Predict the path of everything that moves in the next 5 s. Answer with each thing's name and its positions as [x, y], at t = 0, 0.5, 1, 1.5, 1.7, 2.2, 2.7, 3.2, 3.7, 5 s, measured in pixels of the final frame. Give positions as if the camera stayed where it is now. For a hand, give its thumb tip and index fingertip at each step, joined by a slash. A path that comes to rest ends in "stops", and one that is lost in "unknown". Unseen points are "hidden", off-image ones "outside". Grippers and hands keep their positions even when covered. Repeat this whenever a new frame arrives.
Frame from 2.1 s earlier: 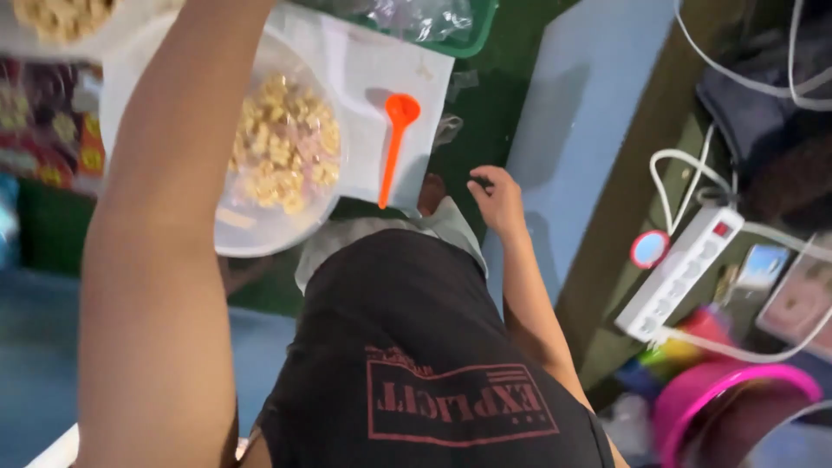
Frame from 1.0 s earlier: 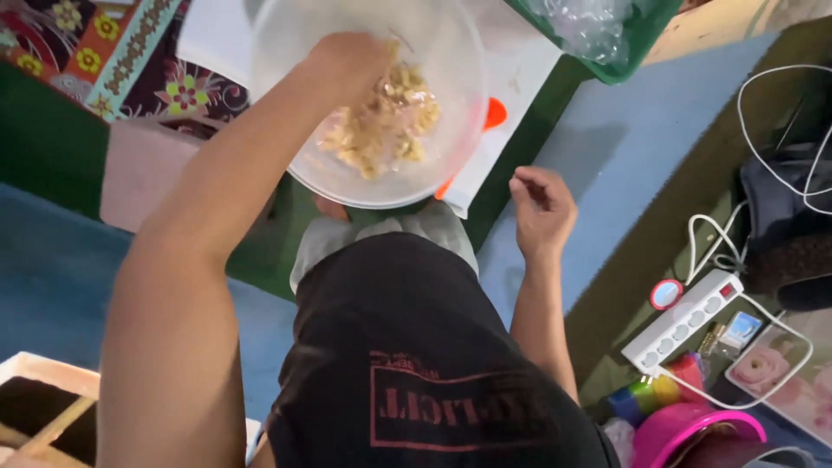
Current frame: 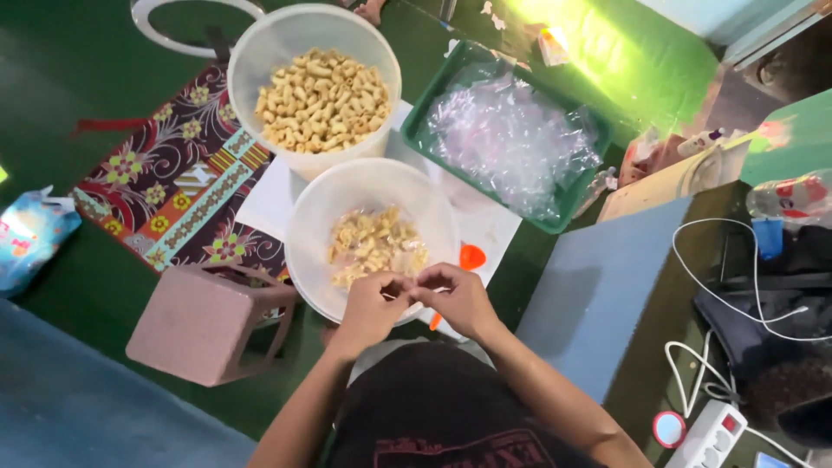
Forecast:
small clear snack bag: [410, 278] [413, 283] [397, 287] [407, 276] [421, 253] [358, 104] [385, 101] [378, 95] [369, 97] [505, 167]
left hand: [414, 295]/[412, 289] [414, 295]/[409, 300] [387, 295]/[378, 292] [391, 284]/[381, 285] [387, 281]/[376, 274] [372, 344]/[369, 342] [348, 348]/[346, 346] [366, 347]/[365, 344] [344, 352]/[342, 351] [353, 289]/[348, 286]
right hand: [415, 291]/[419, 276] [417, 289]/[416, 286] [407, 295]/[411, 294] [430, 273]/[424, 268] [443, 239]/[440, 233] [379, 91]/[380, 80] [414, 82]/[414, 79] [393, 73]/[394, 72] [380, 84]/[382, 80] [518, 143]/[532, 115]

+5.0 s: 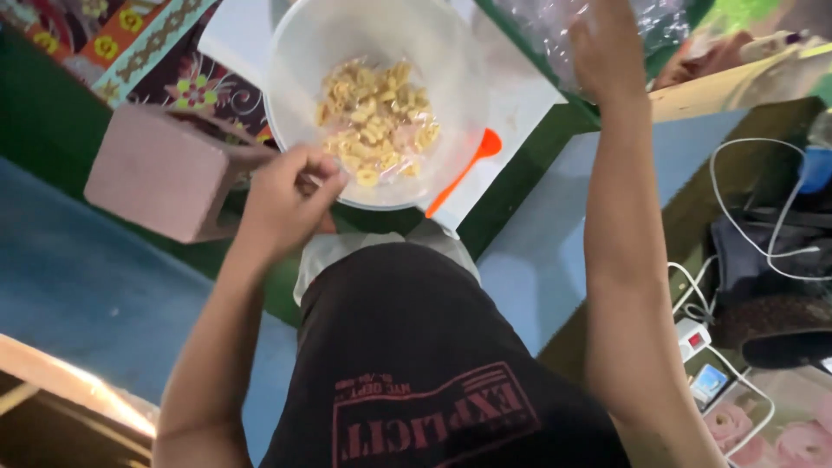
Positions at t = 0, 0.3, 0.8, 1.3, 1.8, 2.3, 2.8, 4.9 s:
small clear snack bag: hidden hidden [353, 121] [417, 177] [390, 194] [408, 183] [421, 171] hidden
left hand: [339, 169]/[334, 164] [330, 113]/[334, 109] [349, 134]/[331, 131] [398, 182]/[399, 175] [398, 210]/[394, 204] [408, 200]/[404, 198] [417, 184]/[406, 182] [348, 228]/[344, 225]
right hand: [591, 6]/outside [568, 108]/[580, 89] [516, 215]/[519, 205] [424, 203]/[436, 160] [389, 202]/[399, 190] [411, 187]/[416, 179] [426, 187]/[432, 182] unknown

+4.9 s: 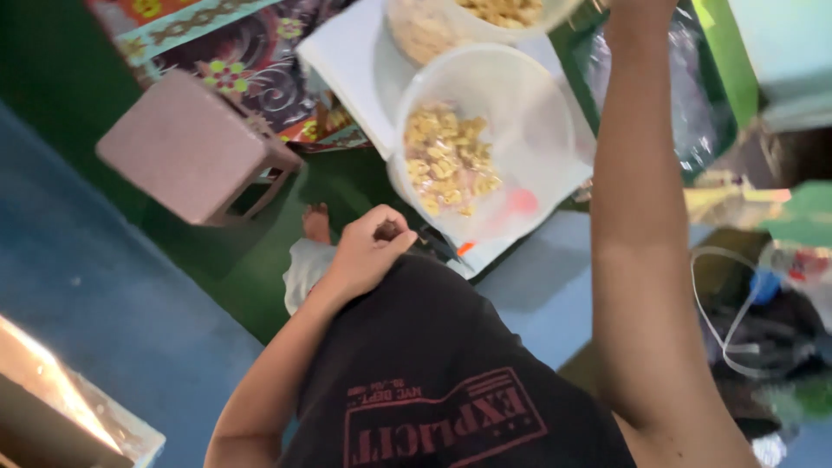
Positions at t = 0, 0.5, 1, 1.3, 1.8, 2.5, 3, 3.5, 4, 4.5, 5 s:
small clear snack bag: hidden hidden hidden hidden [483, 142] [493, 153] [500, 195] [499, 220] [502, 228] [506, 209] [499, 202]
left hand: [410, 237]/[405, 233] [415, 218]/[412, 213] [466, 152]/[465, 147] [437, 134]/[433, 124] [477, 140]/[475, 136] [472, 163]/[456, 162] [487, 215]/[487, 212] [504, 237]/[492, 238] [503, 230]/[496, 241] [493, 216]/[487, 213] [482, 213]/[477, 196]

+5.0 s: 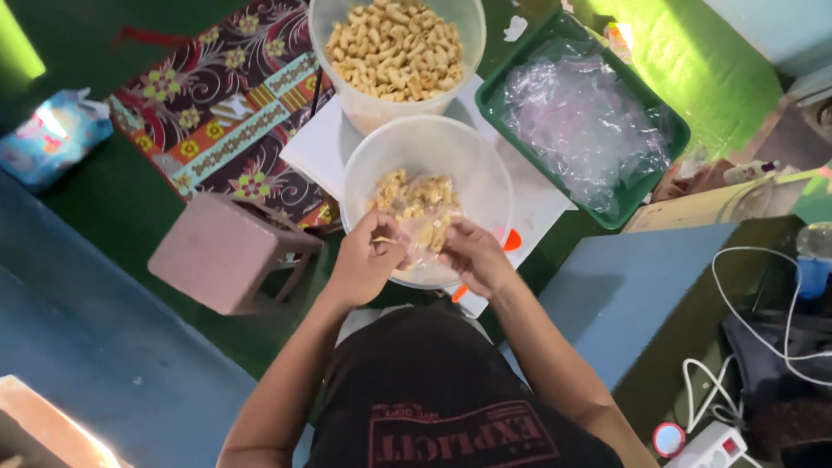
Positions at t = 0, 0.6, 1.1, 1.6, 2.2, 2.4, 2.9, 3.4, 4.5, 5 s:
small clear snack bag: [426, 237] [420, 49] [423, 53] [436, 55] [600, 141] hidden hidden hidden hidden hidden
small clear snack bag: hidden hidden hidden hidden hidden hidden hidden [438, 169] [396, 252] [403, 252]
left hand: [403, 248]/[398, 235] [362, 277]/[361, 272] [335, 284]/[333, 281] [348, 279]/[347, 277] [333, 261]/[330, 257] [358, 240]/[356, 233] [407, 188]/[425, 165] [429, 169]/[434, 166] [387, 262]/[387, 259] [406, 279]/[398, 272]
right hand: [451, 228]/[444, 222] [439, 36]/[447, 25] [435, 38]/[442, 35] [453, 33]/[464, 30] [614, 136]/[636, 119] [580, 150]/[596, 121] [549, 223]/[557, 208] [537, 296]/[543, 283] [404, 261]/[410, 255] [402, 270]/[406, 263]

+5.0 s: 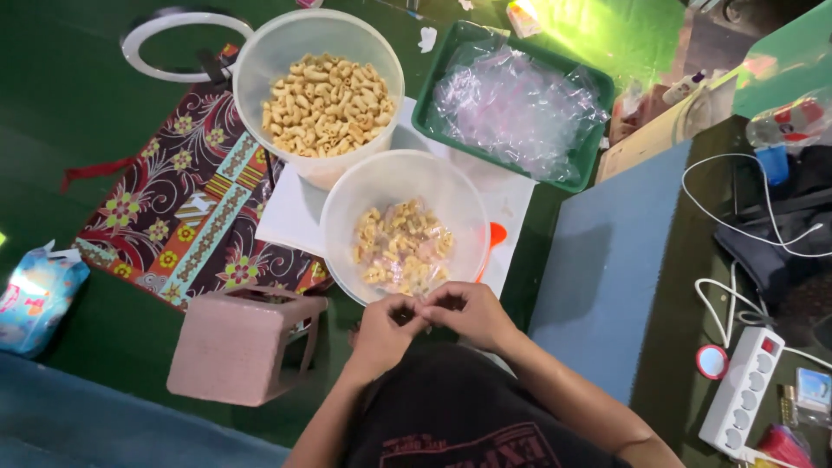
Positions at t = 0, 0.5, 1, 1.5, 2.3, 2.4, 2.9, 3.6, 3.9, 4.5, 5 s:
small clear snack bag: [420, 300] [427, 288] [434, 283] [436, 234] [356, 105] [356, 106] [353, 101] [366, 107] [369, 107] [359, 99] [346, 89]
left hand: [433, 323]/[424, 320] [420, 307]/[413, 317] [421, 304]/[418, 302] [404, 291]/[391, 292] [395, 348]/[391, 349] [388, 352]/[384, 353] [381, 353]/[378, 354] [377, 358]/[374, 359] stops
right hand: [427, 317]/[427, 309] [438, 297]/[446, 299] [443, 298]/[437, 261] [447, 243]/[443, 218] [354, 82]/[361, 78] [356, 81]/[362, 78] [360, 86]/[363, 83] [372, 86]/[369, 75] [372, 87]/[371, 82] [357, 76]/[356, 74] [366, 61]/[361, 51]

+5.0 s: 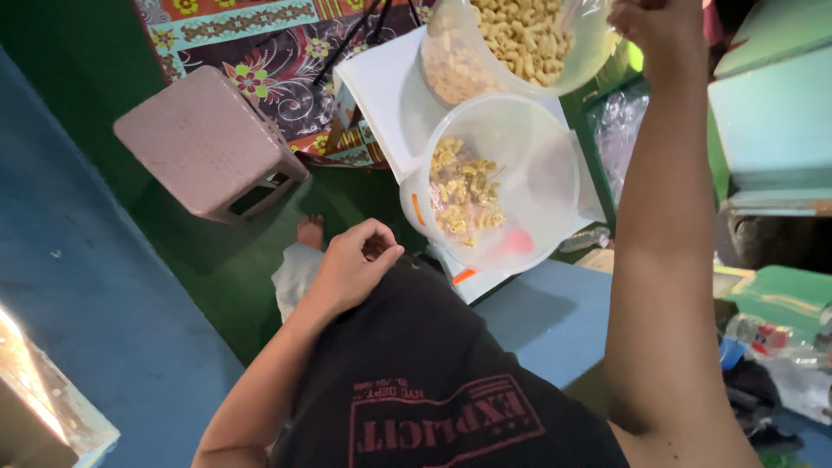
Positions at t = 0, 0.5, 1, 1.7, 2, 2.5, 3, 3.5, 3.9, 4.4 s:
small clear snack bag: [577, 16] [691, 182] hidden hidden hidden hidden hidden hidden hidden hidden
small clear snack bag: hidden hidden hidden hidden [535, 184] [492, 230] [483, 243] [503, 269] [519, 259] [550, 254]
left hand: [395, 254]/[391, 251] [406, 230]/[403, 226] [479, 197]/[476, 186] [469, 169]/[461, 163] [530, 189]/[534, 187] [471, 236]/[470, 230] [479, 259]/[476, 255] [507, 276]/[502, 278] [509, 267]/[498, 259] [535, 256]/[531, 249]
right hand: [622, 13]/[629, 0] [719, 177]/[735, 167] [670, 173]/[690, 160] [554, 295]/[561, 288] [557, 264]/[602, 244] [494, 234]/[508, 223] [480, 252]/[483, 245] [504, 264]/[505, 261] [520, 276]/[523, 276] [575, 277]/[556, 237]

